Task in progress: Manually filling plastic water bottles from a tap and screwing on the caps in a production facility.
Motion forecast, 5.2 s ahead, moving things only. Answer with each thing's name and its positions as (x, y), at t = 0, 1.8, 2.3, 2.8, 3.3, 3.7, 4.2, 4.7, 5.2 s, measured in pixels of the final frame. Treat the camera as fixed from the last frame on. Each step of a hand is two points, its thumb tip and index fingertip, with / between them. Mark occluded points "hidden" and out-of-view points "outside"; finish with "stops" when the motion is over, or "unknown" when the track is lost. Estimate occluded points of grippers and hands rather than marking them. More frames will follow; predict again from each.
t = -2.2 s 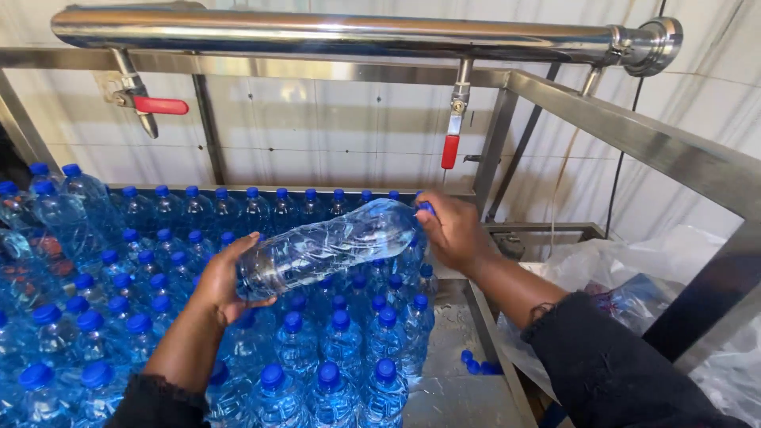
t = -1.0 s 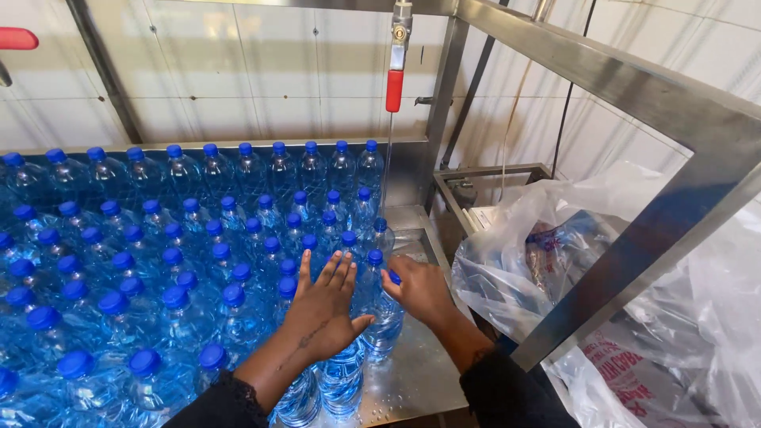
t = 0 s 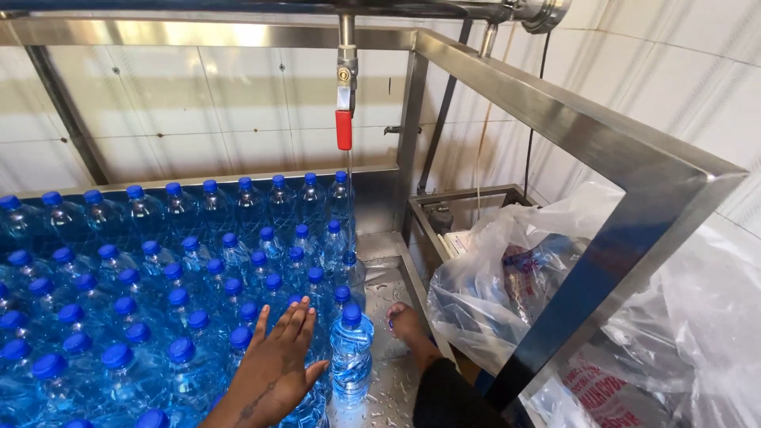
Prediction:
clear plastic bottle: (350, 281) (350, 281) (350, 281) (350, 281) (350, 281) (350, 281) (341, 283) (342, 284) (341, 226)
clear plastic bottle: hidden (510, 293) (545, 289) (658, 388) (375, 314) (411, 251) (392, 292) (406, 285) (384, 275)
blue bottle cap: (391, 322) hidden hidden outside (414, 383) hidden hidden hidden (394, 273)
right hand: (393, 316)/(390, 313) (513, 324)/(522, 322) (553, 304)/(562, 313) outside/(601, 399) (364, 387)/(412, 286) (390, 258)/(422, 238) (381, 286)/(407, 281) (405, 268)/(418, 279) (404, 246)/(382, 253)

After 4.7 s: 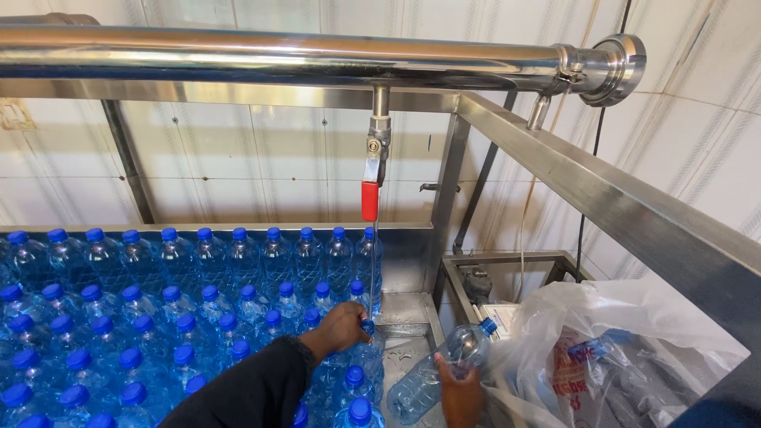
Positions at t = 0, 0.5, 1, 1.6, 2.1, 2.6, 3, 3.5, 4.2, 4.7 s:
clear plastic bottle: (367, 361) (371, 304) (372, 270) (377, 250) (380, 250) (378, 253) (376, 250) (375, 252) (371, 252) (344, 258)
clear plastic bottle: (440, 372) (413, 358) (405, 342) (416, 343) (421, 348) (408, 346) (400, 340) (400, 342) (448, 313) (422, 328)
blue bottle cap: hidden (428, 364) (408, 340) (417, 335) (422, 339) (422, 342) (430, 344) (430, 345) (457, 333) hidden
left hand: (370, 342)/(361, 327) (381, 263)/(360, 259) (385, 213)/(371, 204) (351, 176)/(368, 175) (400, 245)/(353, 206) (397, 239)/(371, 222) (397, 237)/(367, 218) (396, 238)/(369, 218) (393, 235)/(364, 218) (367, 258)/(337, 238)
right hand: (439, 353)/(454, 365) (440, 327)/(414, 329) (436, 309)/(396, 310) (448, 305)/(401, 310) (450, 307)/(404, 311) (434, 303)/(410, 304) (429, 300)/(419, 304) (428, 300)/(417, 311) (472, 294)/(462, 297) (401, 325)/(430, 310)

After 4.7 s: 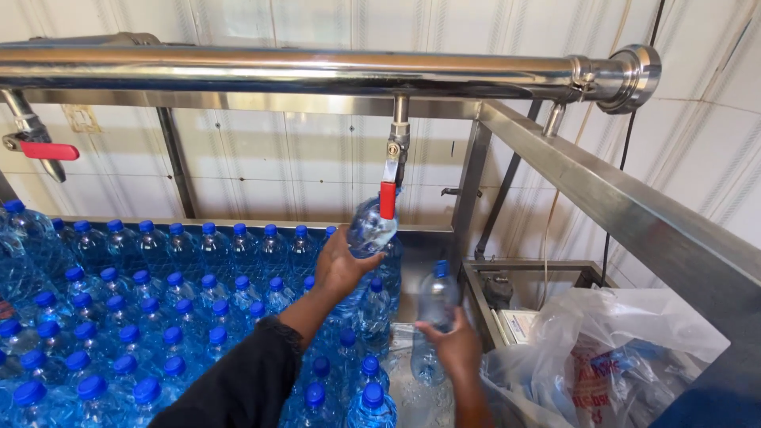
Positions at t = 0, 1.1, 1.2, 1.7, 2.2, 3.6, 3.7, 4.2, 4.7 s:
clear plastic bottle: (363, 252) (260, 279) (254, 284) (229, 304) (149, 304) (232, 345) (235, 343) (250, 350) (252, 396)
clear plastic bottle: (435, 323) (374, 355) stops
blue bottle cap: hidden hidden (438, 327) (210, 255) (196, 207) (333, 275) (345, 298) (379, 297) (400, 332)
left hand: (384, 254)/(357, 234) (288, 279)/(252, 258) (283, 284)/(247, 261) (282, 306)/(245, 271) (75, 306)/(158, 310) (140, 352)/(164, 336) (139, 352)/(151, 339) (133, 417)/(123, 352) outside/(134, 393)
right hand: (416, 321)/(445, 308) (391, 375)/(418, 341) (438, 327)/(436, 314) (210, 265)/(226, 247) (213, 195)/(207, 183) (356, 256)/(341, 260) (345, 264)/(341, 282) (375, 259)/(375, 290) (405, 282)/(415, 326)

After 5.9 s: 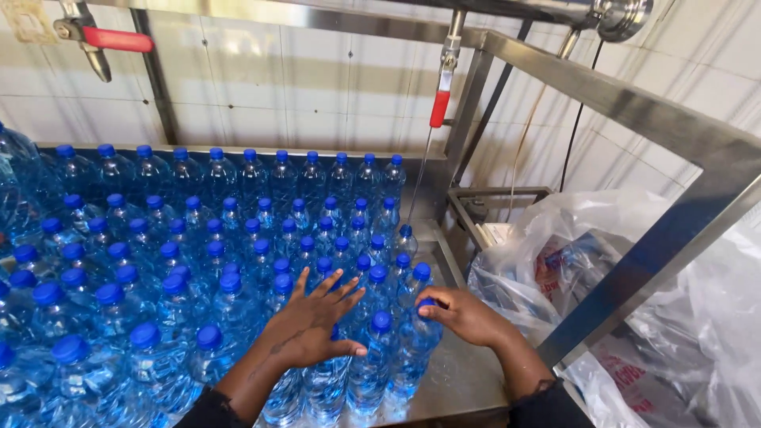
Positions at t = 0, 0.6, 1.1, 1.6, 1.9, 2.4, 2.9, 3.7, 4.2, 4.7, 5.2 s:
clear plastic bottle: (413, 352) (423, 325) (423, 325) (423, 325) (423, 325) (423, 325) (423, 325) (423, 325) hidden hidden hidden
clear plastic bottle: (403, 252) (403, 252) (403, 252) (403, 252) (403, 252) (403, 252) (412, 250) (444, 197) (457, 167) (463, 156) (452, 161)
red tap handle: (439, 108) (437, 104) (431, 107) (431, 107) (431, 107) (431, 107) (431, 107) (431, 107) (419, 93) (411, 95) (417, 97)
left hand: (367, 352)/(364, 290) (352, 322)/(352, 277) (350, 316)/(350, 275) (342, 316)/(349, 287) (333, 327)/(339, 291) (320, 317)/(329, 286) (306, 303)/(310, 279) (354, 229)/(344, 209) (420, 109)/(405, 71) (401, 105)/(394, 85) (412, 112)/(400, 90)
right hand: (417, 306)/(414, 313) (436, 135)/(416, 121) (414, 159)/(438, 126) (440, 312)/(441, 312) (432, 318)/(433, 316) (420, 298)/(422, 293) (385, 269)/(396, 242) (396, 198)/(409, 182) (400, 157)/(419, 153) (404, 148)/(421, 138) (399, 145)/(417, 132)

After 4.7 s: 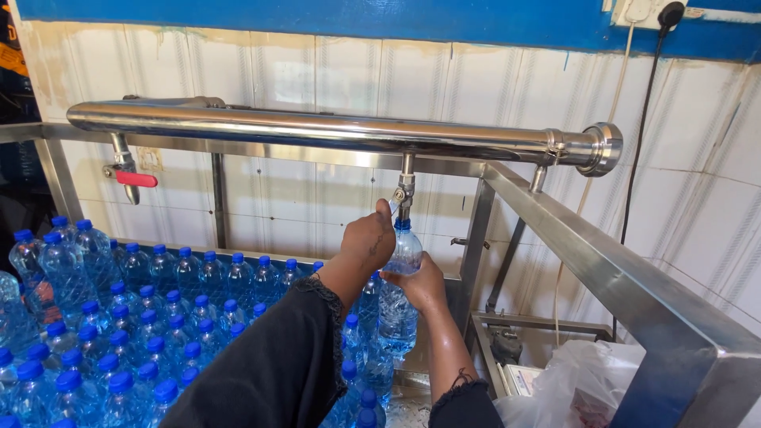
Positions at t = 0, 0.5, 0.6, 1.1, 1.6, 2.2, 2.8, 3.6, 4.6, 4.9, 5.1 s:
clear plastic bottle: (398, 291) (396, 294) (395, 295) (393, 294) (392, 294) (391, 295) (391, 293) (391, 291) (395, 302) (379, 322) (307, 294)
red tap handle: (382, 224) (389, 225) (388, 225) (388, 224) (387, 223) (385, 223) (382, 222) (380, 222) (359, 202) (354, 192) (354, 192)
left hand: (379, 231)/(377, 212) (389, 238)/(383, 217) (388, 240)/(382, 216) (387, 237)/(382, 218) (384, 237)/(381, 220) (383, 239)/(379, 219) (381, 237)/(376, 213) (383, 227)/(377, 217) (368, 206)/(371, 196) (329, 233)/(299, 236) (297, 310)/(315, 324)
right hand: (376, 273)/(405, 263) (377, 269)/(405, 256) (379, 269)/(406, 257) (379, 268)/(405, 255) (377, 268)/(400, 257) (376, 268)/(398, 255) (375, 271)/(399, 255) (372, 271)/(399, 257) (376, 282)/(404, 268) (377, 300)/(407, 282) (353, 257)/(369, 242)

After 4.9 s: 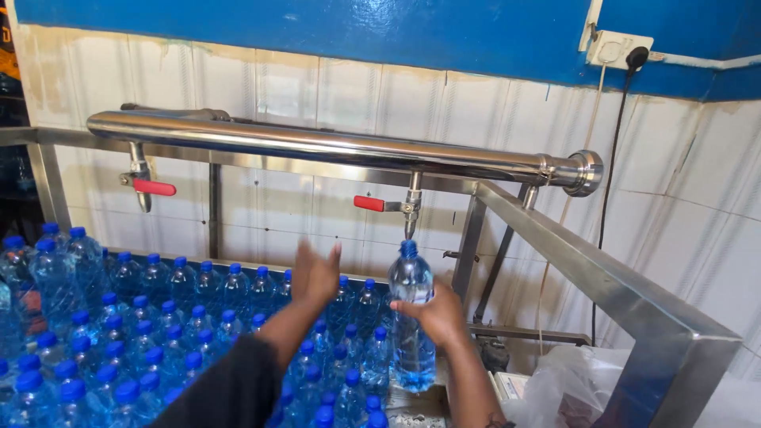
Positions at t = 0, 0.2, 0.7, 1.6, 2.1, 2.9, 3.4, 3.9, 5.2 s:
clear plastic bottle: (411, 317) (379, 285) (258, 302) (284, 356) (285, 354) (297, 367) (273, 367) (307, 379) (373, 384)
blue bottle cap: hidden hidden (293, 295) (365, 288) (362, 300) (392, 340) (374, 325) (395, 330) (375, 355)
left hand: (338, 243)/(305, 246) (310, 316)/(321, 331) (201, 358)/(245, 350) (212, 388)/(215, 372) (208, 363)/(226, 362) (211, 368)/(217, 358) (177, 368)/(198, 358) outside/(254, 385) outside/(283, 388)
right hand: (386, 306)/(411, 290) (369, 265)/(381, 251) (308, 260)/(291, 278) (357, 258)/(348, 280) (348, 275)/(353, 277) (382, 298)/(381, 331) (376, 301)/(374, 326) (386, 300)/(394, 342) (363, 361)/(366, 351)

